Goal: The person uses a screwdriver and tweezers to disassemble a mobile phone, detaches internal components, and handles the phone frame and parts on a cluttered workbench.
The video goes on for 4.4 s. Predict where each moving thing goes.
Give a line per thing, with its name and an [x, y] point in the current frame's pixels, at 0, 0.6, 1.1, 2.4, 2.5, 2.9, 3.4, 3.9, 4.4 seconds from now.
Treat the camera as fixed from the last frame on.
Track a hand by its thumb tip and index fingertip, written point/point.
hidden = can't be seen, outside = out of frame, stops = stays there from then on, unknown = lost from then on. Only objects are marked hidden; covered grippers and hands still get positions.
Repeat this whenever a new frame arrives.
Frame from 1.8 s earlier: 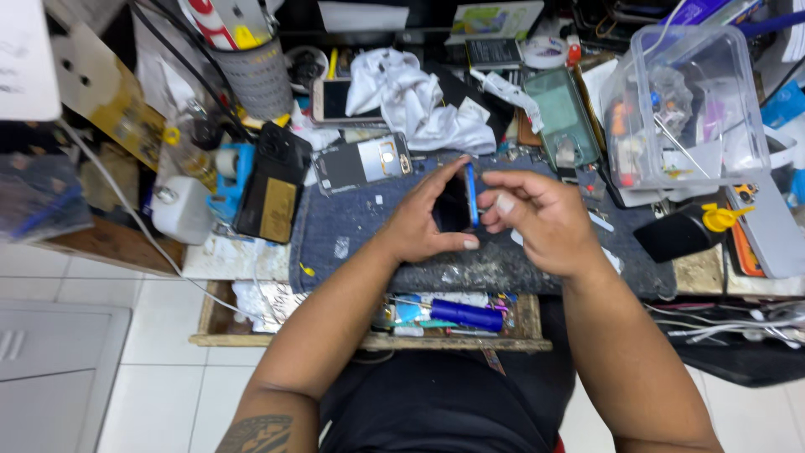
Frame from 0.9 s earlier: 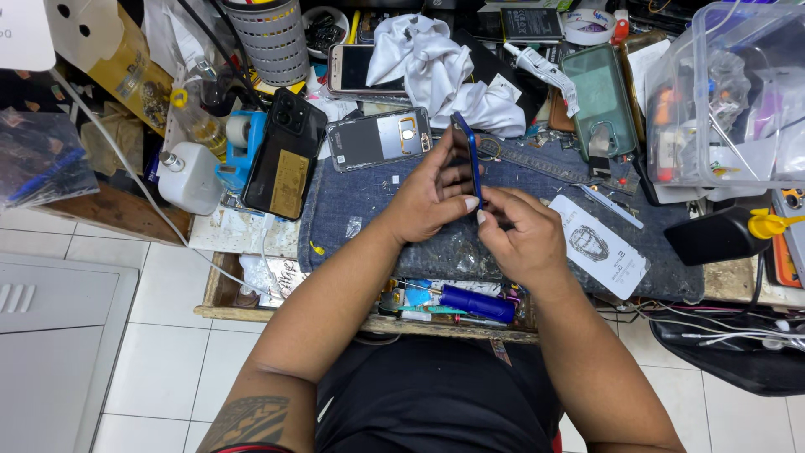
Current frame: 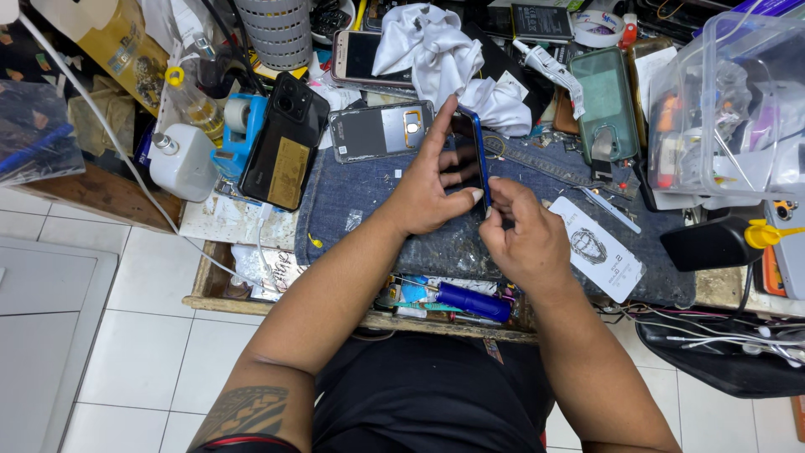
smartphone body with screen and battery: [470, 160] [465, 159] [474, 172] [502, 189] [503, 191] [485, 192] [460, 184] [460, 185] [452, 187]
blue phone frame: [482, 160] [479, 158] [486, 171] [517, 182] [517, 183] [489, 190] [464, 184] [462, 185] [456, 188]
left hand: [472, 195]/[447, 99] [479, 197]/[452, 97] [484, 206]/[462, 106] [511, 216]/[518, 176] [512, 219]/[519, 176] [483, 202]/[483, 175] [433, 191]/[450, 144] [433, 177]/[453, 133] [416, 162]/[458, 135]
right hand: [490, 212]/[498, 182] [490, 210]/[494, 200] [496, 205]/[512, 190] [520, 199]/[536, 192] [522, 198]/[537, 194] [508, 211]/[524, 182] [435, 230]/[469, 191] [440, 224]/[469, 190] [429, 223]/[461, 191]

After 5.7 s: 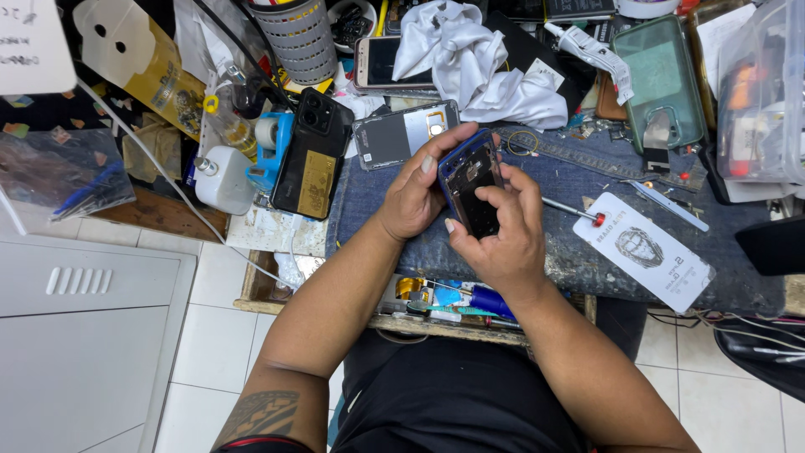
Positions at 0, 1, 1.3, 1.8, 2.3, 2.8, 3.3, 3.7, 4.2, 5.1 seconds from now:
smartphone body with screen and battery: [473, 186] [485, 181] [480, 178] [481, 179] [505, 202] [501, 196] [504, 193] [505, 185] [497, 183] [521, 200]
blue phone frame: [475, 186] [489, 181] [488, 178] [490, 176] [519, 202] [509, 196] [510, 193] [515, 185] [508, 183] [534, 206]
left hand: [429, 160]/[476, 127] [495, 178]/[451, 119] [504, 212]/[451, 130] [502, 228]/[452, 135] [515, 267]/[499, 196] [510, 259]/[499, 195] [511, 255]/[505, 192] [518, 256]/[518, 203] [520, 254]/[518, 229] [516, 269]/[523, 202]
right hand: [452, 227]/[482, 194] [501, 248]/[506, 218] [505, 245]/[510, 230] [508, 242]/[522, 235] [522, 261]/[542, 246] [512, 250]/[526, 234] [521, 243]/[532, 238] [527, 245]/[542, 222] [526, 242]/[537, 231] [535, 242]/[543, 217]

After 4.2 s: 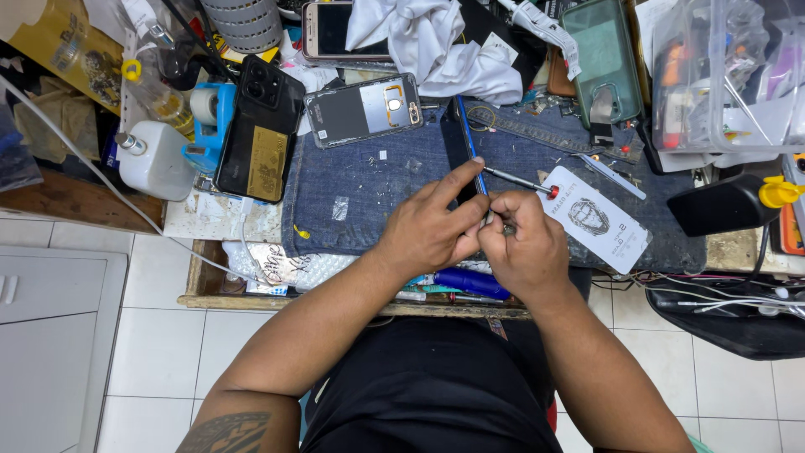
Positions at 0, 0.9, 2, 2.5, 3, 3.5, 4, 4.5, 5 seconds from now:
smartphone body with screen and battery: [460, 154] [488, 171] [475, 194] [481, 186] [463, 185] [451, 174] [473, 181] [480, 182] [486, 185]
blue phone frame: [472, 154] [502, 177] [499, 190] [489, 184] [470, 185] [468, 175] [496, 174] [501, 179] [518, 179]
left hand: [485, 227]/[483, 201] [486, 243]/[493, 173] [488, 231]/[499, 161] [475, 229]/[486, 163] [438, 216]/[454, 139] [446, 209]/[456, 135] [467, 216]/[475, 133] [477, 227]/[486, 130] [495, 222]/[497, 123]
right hand: [491, 214]/[502, 202] [502, 214]/[511, 188] [505, 243]/[508, 214] [502, 244]/[506, 171] [442, 231]/[471, 134] [455, 226]/[473, 130] [484, 231]/[493, 122] [490, 233]/[504, 134] [583, 197]/[582, 188]

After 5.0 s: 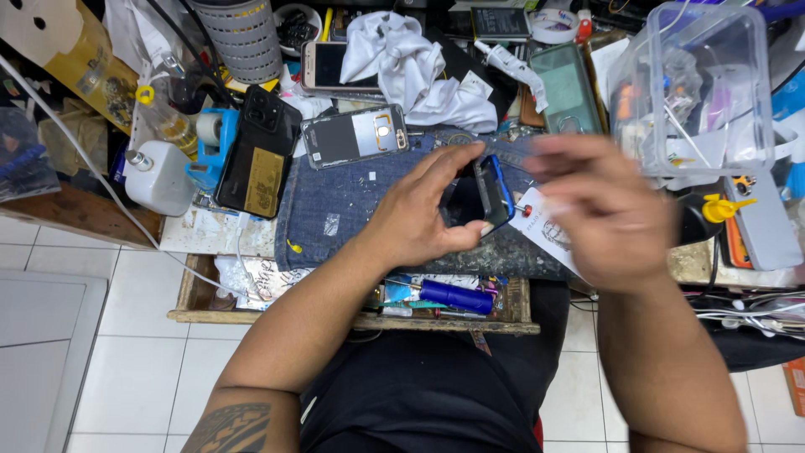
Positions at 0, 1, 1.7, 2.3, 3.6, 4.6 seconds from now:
smartphone body with screen and battery: [470, 196] [483, 213] [465, 197] [467, 199] [437, 219] [434, 228]
blue phone frame: [498, 191] [491, 211] [469, 197] [471, 199] [441, 212] [450, 213]
left hand: [479, 230]/[479, 144] [466, 223]/[450, 159] [452, 222]/[461, 147] [451, 226]/[458, 147] [438, 212]/[434, 157] [438, 222]/[431, 161]
right hand: [550, 201]/[548, 194] [481, 241]/[503, 161] [450, 233]/[483, 178] [452, 240]/[481, 184] [431, 247]/[456, 192] [446, 242]/[459, 192]

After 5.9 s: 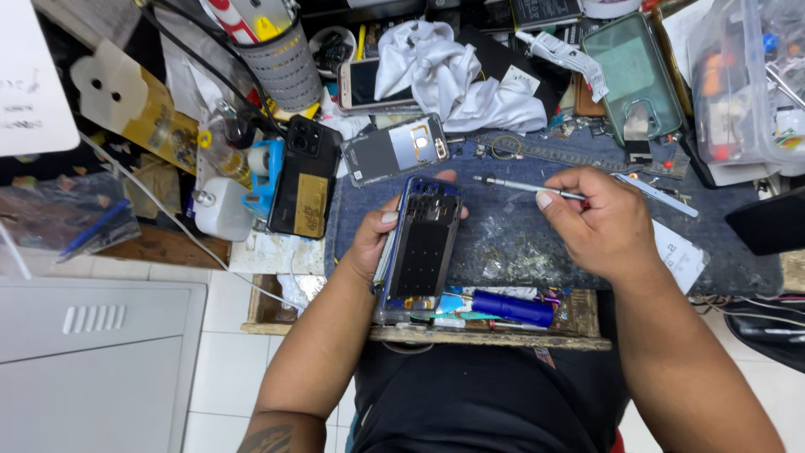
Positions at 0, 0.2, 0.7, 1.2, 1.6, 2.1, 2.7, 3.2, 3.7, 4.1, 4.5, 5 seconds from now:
smartphone body with screen and battery: [410, 242] [411, 250] [416, 256] [415, 258] [412, 251] [409, 246] [410, 241] [399, 237] [395, 235] [380, 235] [356, 239] [354, 242]
blue phone frame: [423, 242] [430, 249] [434, 255] [436, 254] [436, 249] [434, 244] [435, 240] [423, 232] [419, 229] [403, 228] [380, 232] [376, 237]
silver screwdriver with red cap: [531, 187] [519, 201] [516, 209] [520, 205] [527, 195] [525, 183] [523, 177] [508, 172] [505, 168] [481, 168] [455, 170] [450, 172]
left hand: [395, 218]/[449, 176] [409, 226]/[453, 179] [421, 235]/[457, 186] [427, 233]/[460, 186] [427, 227]/[459, 183] [428, 217]/[454, 178] [432, 214]/[456, 179] [426, 203]/[447, 172] [425, 201]/[444, 169] [403, 201]/[420, 170] [380, 205]/[396, 175] [379, 209]/[393, 182]
right hand: [544, 197]/[552, 187] [532, 205]/[540, 199] [522, 209]/[534, 207] [522, 215]/[542, 205] [525, 204]/[539, 177] [524, 180]/[533, 159] [526, 175]/[534, 155] [521, 165]/[521, 154] [514, 173]/[518, 148] [495, 164]/[497, 148] [467, 164]/[465, 155] [460, 175]/[460, 155]

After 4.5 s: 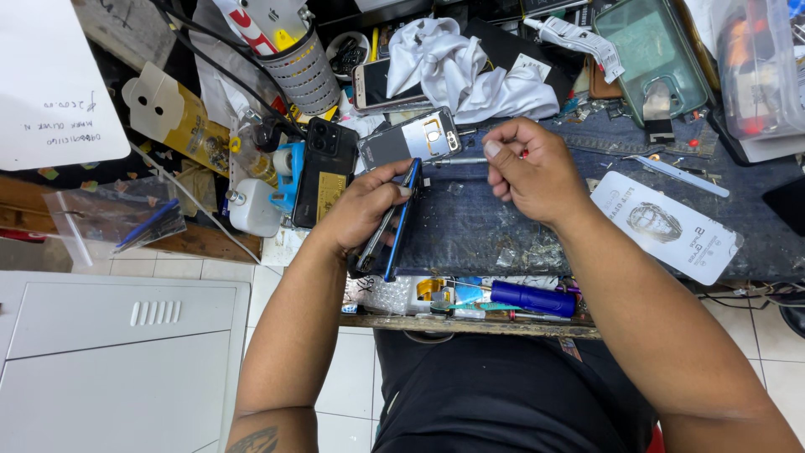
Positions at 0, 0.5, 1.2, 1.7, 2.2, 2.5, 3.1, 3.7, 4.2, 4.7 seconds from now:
smartphone body with screen and battery: [380, 226] [378, 230] [379, 230] [413, 231] [398, 220] [378, 228] [369, 241] [370, 244] [359, 248] [373, 241]
blue phone frame: [402, 220] [399, 225] [402, 223] [447, 223] [448, 208] [449, 216] [450, 223] [466, 242] [395, 154] [403, 157]
silver screwdriver with red cap: [475, 160] [472, 162] [509, 165] [526, 166] [526, 166] [526, 166] [526, 166] [526, 166] hidden hidden
left hand: [402, 193]/[418, 166] [401, 198]/[416, 173] [394, 203]/[416, 162] [429, 226]/[424, 159] [402, 203]/[400, 156] [373, 211]/[376, 168] [363, 226]/[367, 181] [368, 228]/[371, 183] [323, 230]/[360, 187] [330, 219]/[363, 179]
right hand: [486, 152]/[485, 144] [480, 163]/[480, 144] [515, 176]/[522, 158] [432, 203]/[430, 156] [444, 178]/[441, 145] [446, 175]/[432, 153] [442, 176]/[428, 171] [440, 199]/[426, 185] [381, 144]/[370, 137] [418, 134]/[415, 119]

